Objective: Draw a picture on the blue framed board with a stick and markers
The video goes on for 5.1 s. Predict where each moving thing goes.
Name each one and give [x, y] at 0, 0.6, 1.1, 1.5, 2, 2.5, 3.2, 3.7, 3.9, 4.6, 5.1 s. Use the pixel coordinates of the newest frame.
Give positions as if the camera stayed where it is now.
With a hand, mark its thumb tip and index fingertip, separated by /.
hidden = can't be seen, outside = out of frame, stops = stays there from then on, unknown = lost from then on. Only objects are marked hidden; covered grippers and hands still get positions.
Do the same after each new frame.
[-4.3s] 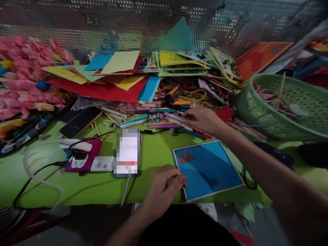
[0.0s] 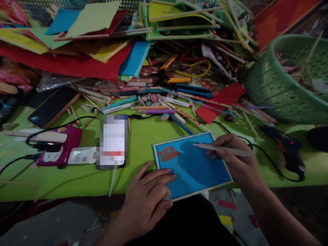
white marker pen: [221, 150] [218, 148] [217, 148] [218, 147] [219, 149] [218, 149] [222, 149] [231, 148] [230, 149] [223, 148] [222, 149]
right hand: [216, 147]/[215, 145] [211, 147]/[212, 146] [211, 146]/[212, 146] [211, 146]/[211, 145] [211, 147]/[212, 147] [210, 148]/[211, 147] [214, 146]/[215, 146] [223, 144]/[223, 145] [221, 145]/[221, 146] [215, 145]/[213, 145] [214, 146]/[212, 146]

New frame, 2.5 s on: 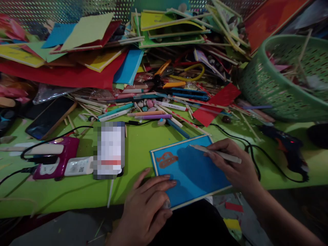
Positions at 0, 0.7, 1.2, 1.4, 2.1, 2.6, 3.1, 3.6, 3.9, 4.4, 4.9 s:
white marker pen: [216, 153] [220, 152] [229, 151] [227, 152] [221, 151] [221, 153] [219, 152] [221, 153] [219, 153] [215, 156] [215, 155]
right hand: [209, 152]/[210, 151] [213, 150]/[214, 150] [222, 148]/[222, 148] [220, 149]/[220, 149] [214, 149]/[212, 149] [213, 150]/[211, 150] [212, 150]/[211, 150] [213, 150]/[212, 150] [211, 151]/[210, 151] [208, 155]/[206, 153] [209, 154]/[207, 153]

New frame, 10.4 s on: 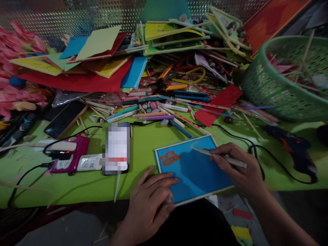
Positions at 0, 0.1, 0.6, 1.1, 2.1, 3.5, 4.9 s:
right hand: [214, 155]/[213, 156] [215, 154]/[215, 157] [214, 155]/[213, 155] [212, 156]/[210, 154] [216, 154]/[216, 155] [218, 154]/[218, 157] [217, 149]/[218, 151]

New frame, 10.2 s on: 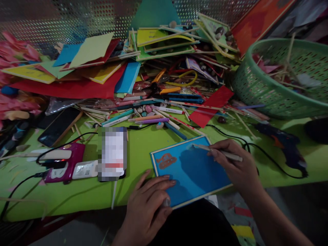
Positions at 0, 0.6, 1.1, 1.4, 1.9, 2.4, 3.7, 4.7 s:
white marker pen: [218, 152] [216, 153] [218, 152] [219, 153] [219, 153] [246, 153] [217, 154] [219, 154]
right hand: [211, 151]/[210, 150] [210, 151]/[209, 150] [211, 150]/[210, 150] [212, 150]/[212, 151] [212, 150]/[212, 151] [238, 149]/[239, 148] [209, 153]/[210, 153] [212, 152]/[212, 152]

